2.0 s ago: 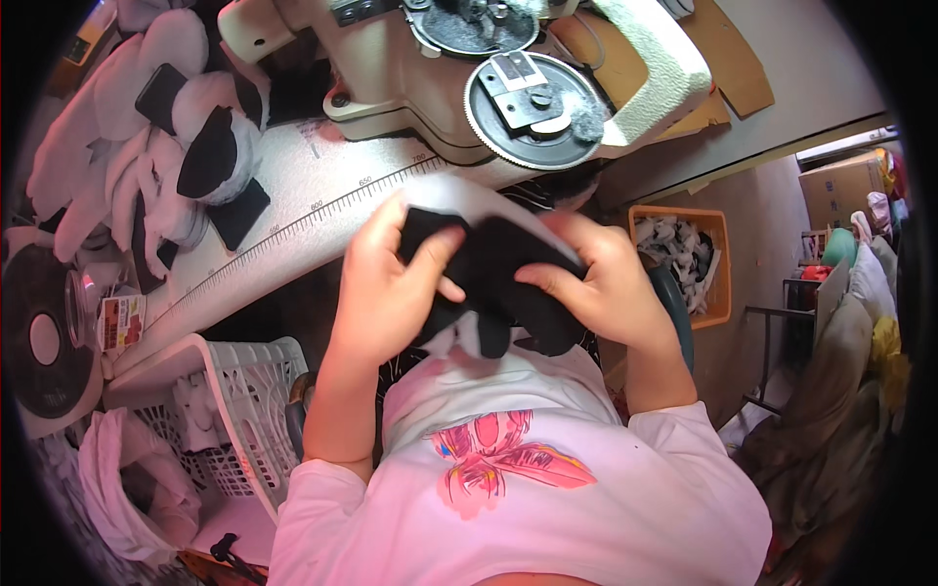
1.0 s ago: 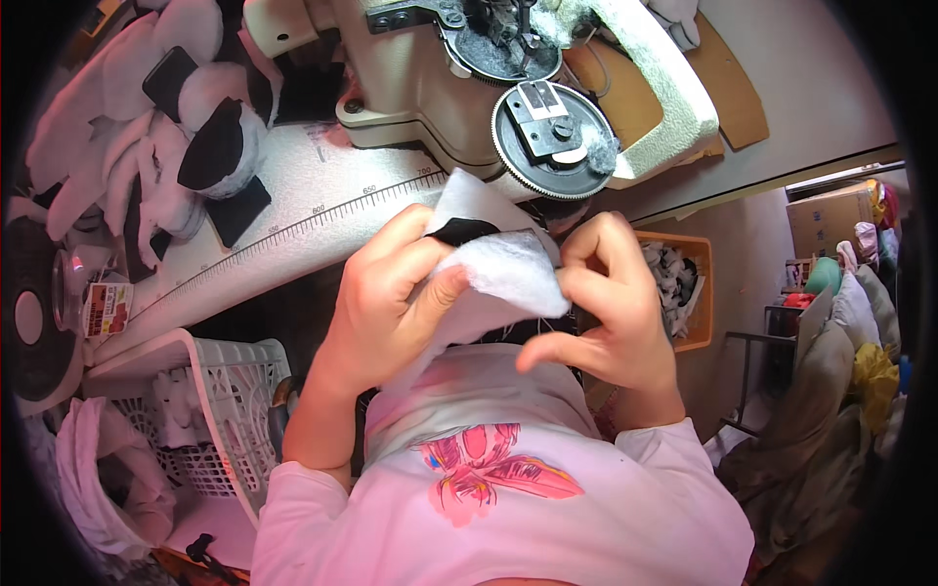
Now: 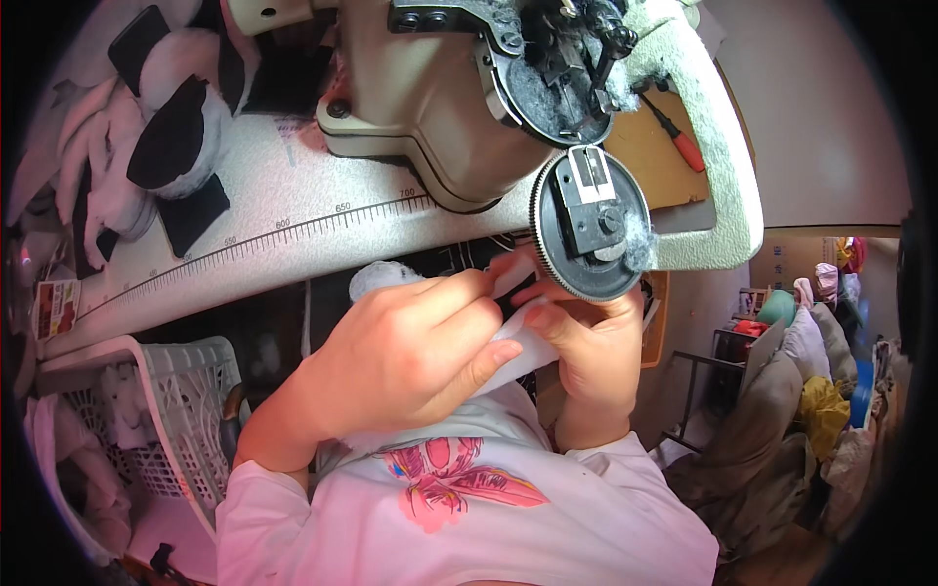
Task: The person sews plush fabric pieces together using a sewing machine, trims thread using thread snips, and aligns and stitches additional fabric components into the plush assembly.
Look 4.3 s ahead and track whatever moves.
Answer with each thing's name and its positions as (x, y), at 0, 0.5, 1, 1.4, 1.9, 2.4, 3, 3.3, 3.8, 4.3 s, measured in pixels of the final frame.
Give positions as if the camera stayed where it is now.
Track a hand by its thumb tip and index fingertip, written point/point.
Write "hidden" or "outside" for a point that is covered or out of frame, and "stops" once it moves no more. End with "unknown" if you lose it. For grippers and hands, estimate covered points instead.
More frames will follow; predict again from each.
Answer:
black and white plush fabric assembly: (513, 340) (500, 324) (480, 329) (448, 230) (443, 229) (432, 188) (428, 224) (429, 242) (459, 241) (504, 244)
left hand: (503, 360)/(475, 332) (489, 325)/(459, 312) (479, 326)/(477, 297) (452, 192)/(462, 152) (478, 193)/(479, 149) (495, 200)/(502, 154) (385, 222)/(366, 192) (387, 235)/(363, 214) (425, 223)/(411, 190) (501, 216)/(467, 180)
right hand: (515, 312)/(520, 273) (529, 295)/(535, 267) (510, 297)/(522, 269) (520, 160)/(517, 134) (511, 187)/(505, 81) (498, 206)/(514, 177) (543, 176)/(529, 125) (549, 184)/(533, 156) (593, 170)/(577, 134) (710, 173)/(705, 150)

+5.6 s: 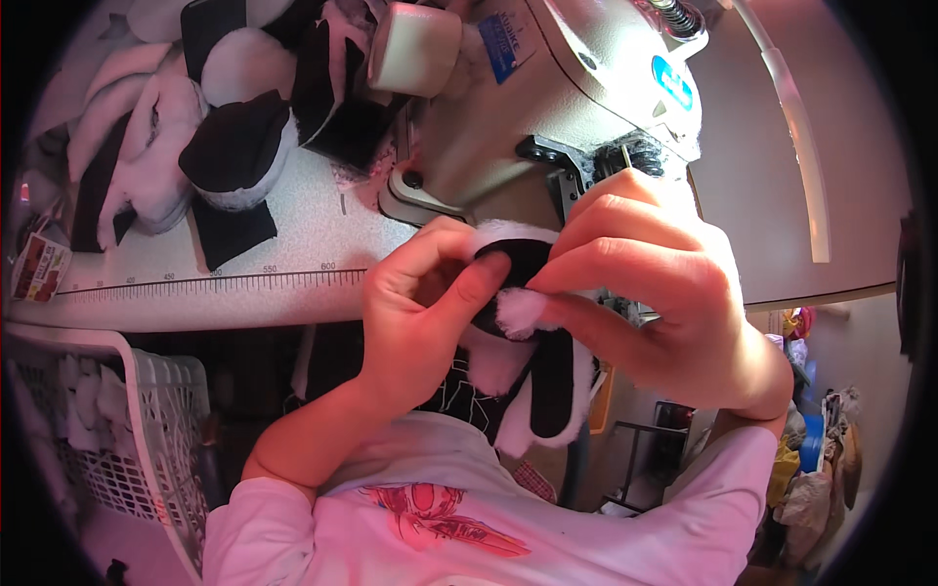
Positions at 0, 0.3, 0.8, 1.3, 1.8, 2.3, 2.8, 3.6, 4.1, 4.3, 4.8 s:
black and white plush fabric assembly: (520, 315) (522, 313) (523, 311) (525, 301) (530, 301) (525, 273) (544, 272) (535, 299) (512, 283) (512, 282) (425, 227)
left hand: (494, 274)/(502, 260) (499, 277)/(512, 244) (507, 277)/(506, 260) (514, 280)/(504, 254) (525, 275)/(513, 255) (537, 274)/(518, 267) (543, 270)/(540, 266) (536, 280)/(546, 268) (522, 269)/(547, 257) (521, 270)/(544, 261) (522, 274)/(521, 270)
right hand: (562, 306)/(555, 285) (564, 276)/(549, 258) (560, 266)/(551, 237) (566, 259)/(553, 227) (537, 435)/(540, 397) (520, 368)/(526, 358) (571, 369)/(566, 353) (522, 311)/(538, 280) (442, 355)/(437, 331) (442, 358)/(437, 332) (462, 341)/(477, 301)

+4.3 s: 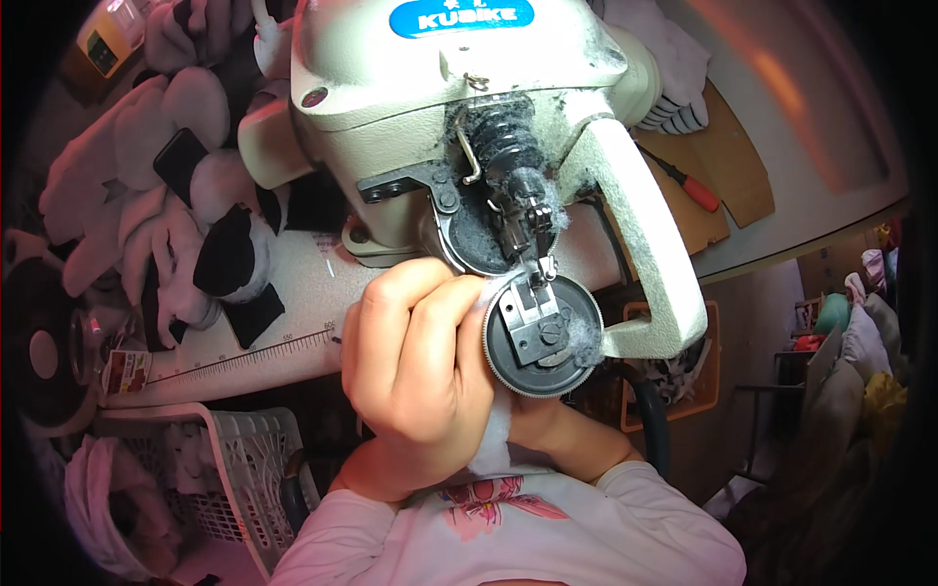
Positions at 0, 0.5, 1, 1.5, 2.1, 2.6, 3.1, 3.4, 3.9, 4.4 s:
black and white plush fabric assembly: (494, 300) (367, 280) (480, 300) (388, 270) (456, 308) (449, 285) (415, 325) (422, 323) (392, 342) (423, 331)
left hand: (461, 299)/(464, 290) (463, 303)/(461, 299) (468, 294)/(455, 296) (475, 299)/(469, 292) (437, 315)/(426, 314) (450, 298)/(443, 294) (407, 365)/(383, 307) (421, 295)/(388, 263) (415, 323)/(326, 292) (421, 273)/(429, 259)
right hand: (466, 381)/(448, 360) (453, 371)/(451, 331) (459, 376)/(459, 341) (449, 379)/(449, 348) (431, 380)/(435, 339) (439, 363)/(442, 312) (535, 399)/(549, 417) (475, 360)/(424, 326) (442, 375)/(428, 328) (450, 398)/(426, 358)

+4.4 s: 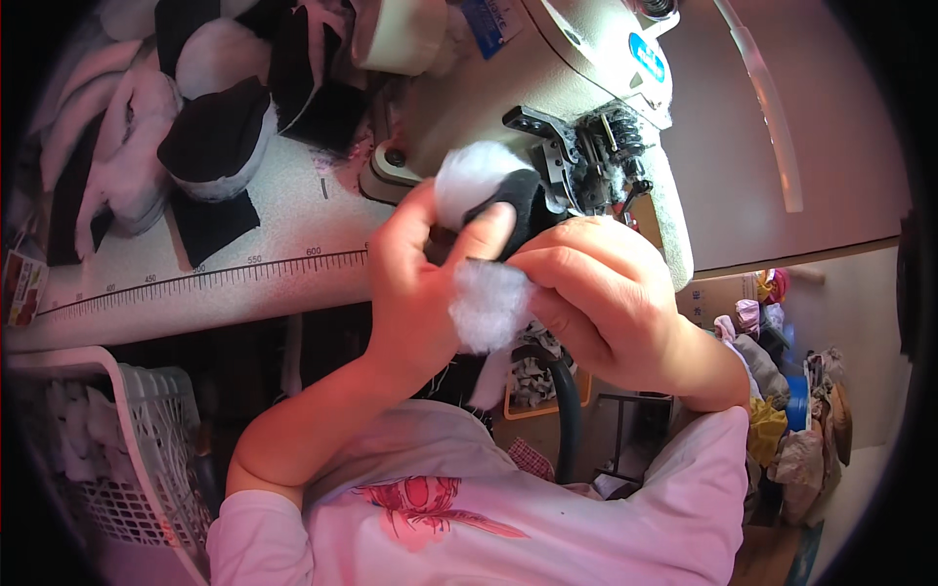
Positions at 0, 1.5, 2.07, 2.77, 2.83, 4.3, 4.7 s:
black and white plush fabric assembly: (491, 256) (501, 277) (511, 291) (483, 257) (486, 258) (554, 278) (551, 283)
left hand: (495, 204)/(495, 196) (506, 275)/(485, 254) (482, 290)/(458, 274) (413, 242)/(379, 156) (356, 187)/(347, 94) (525, 234)/(519, 223) (530, 256)/(521, 222)
right hand: (511, 323)/(515, 276) (519, 273)/(532, 267) (543, 258)/(536, 210) (529, 271)/(548, 229) (530, 271)/(548, 231) (593, 235)/(608, 216) (589, 245)/(597, 219)

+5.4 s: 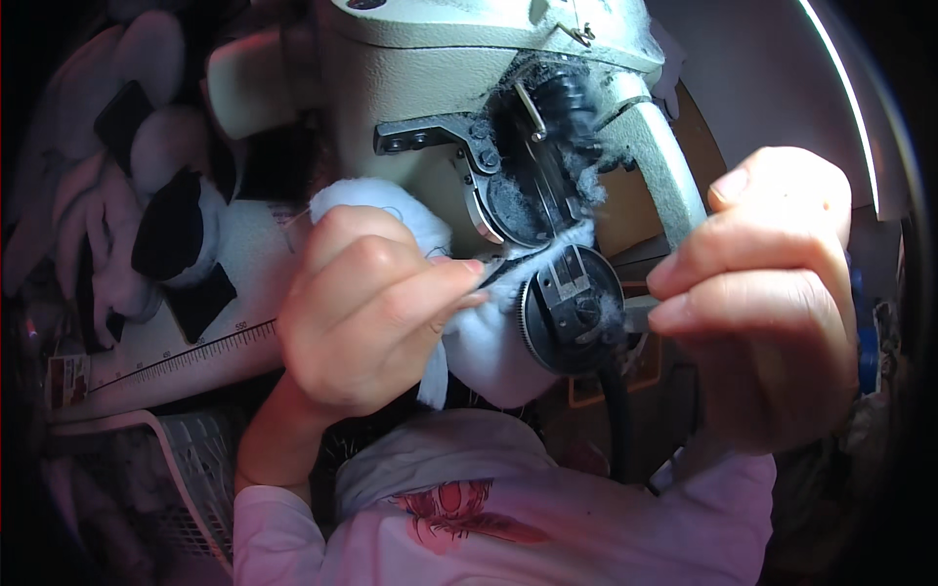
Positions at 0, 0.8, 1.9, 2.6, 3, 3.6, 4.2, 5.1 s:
black and white plush fabric assembly: (484, 315) (502, 288) (475, 295) (484, 289) (476, 287) (477, 280) (483, 288) (477, 291)
left hand: (467, 291)/(468, 265) (495, 275)/(510, 257) (482, 316)/(454, 257) (482, 273)/(479, 246) (475, 250)/(462, 238) (477, 258)/(415, 223) (476, 254)/(466, 234) (468, 262)/(460, 240)
right hand: (666, 325)/(676, 298) (462, 404)/(455, 372) (501, 342)/(508, 263) (520, 330)/(517, 285) (528, 334)/(518, 292) (511, 357)/(508, 257) (520, 273)/(488, 249) (537, 266)/(493, 224)

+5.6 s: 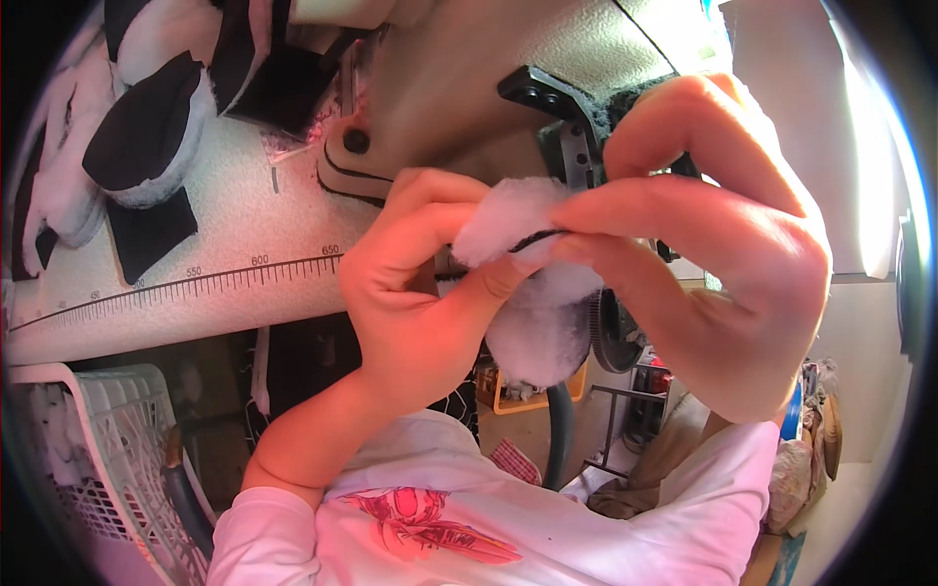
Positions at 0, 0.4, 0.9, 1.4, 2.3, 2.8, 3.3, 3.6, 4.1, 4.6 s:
black and white plush fabric assembly: (535, 278) (548, 272) (542, 264) (531, 255) (488, 254) (466, 247) (488, 249) (503, 242) (499, 257) (499, 251)
left hand: (535, 265)/(520, 215) (544, 261)/(534, 226) (533, 267)/(537, 254) (503, 267)/(529, 242) (509, 264)/(538, 242) (443, 288)/(508, 257) (531, 270)/(531, 259) (532, 271)/(522, 260) (495, 290)/(497, 272) (491, 285)/(509, 267)
right hand: (601, 259)/(588, 209) (757, 414)/(750, 375) (765, 397)/(754, 373) (529, 293)/(547, 258) (421, 324)/(457, 269) (425, 328)/(448, 278) (434, 332)/(455, 269) (447, 336)/(467, 272) (436, 324)/(450, 265) (425, 317)/(440, 272)

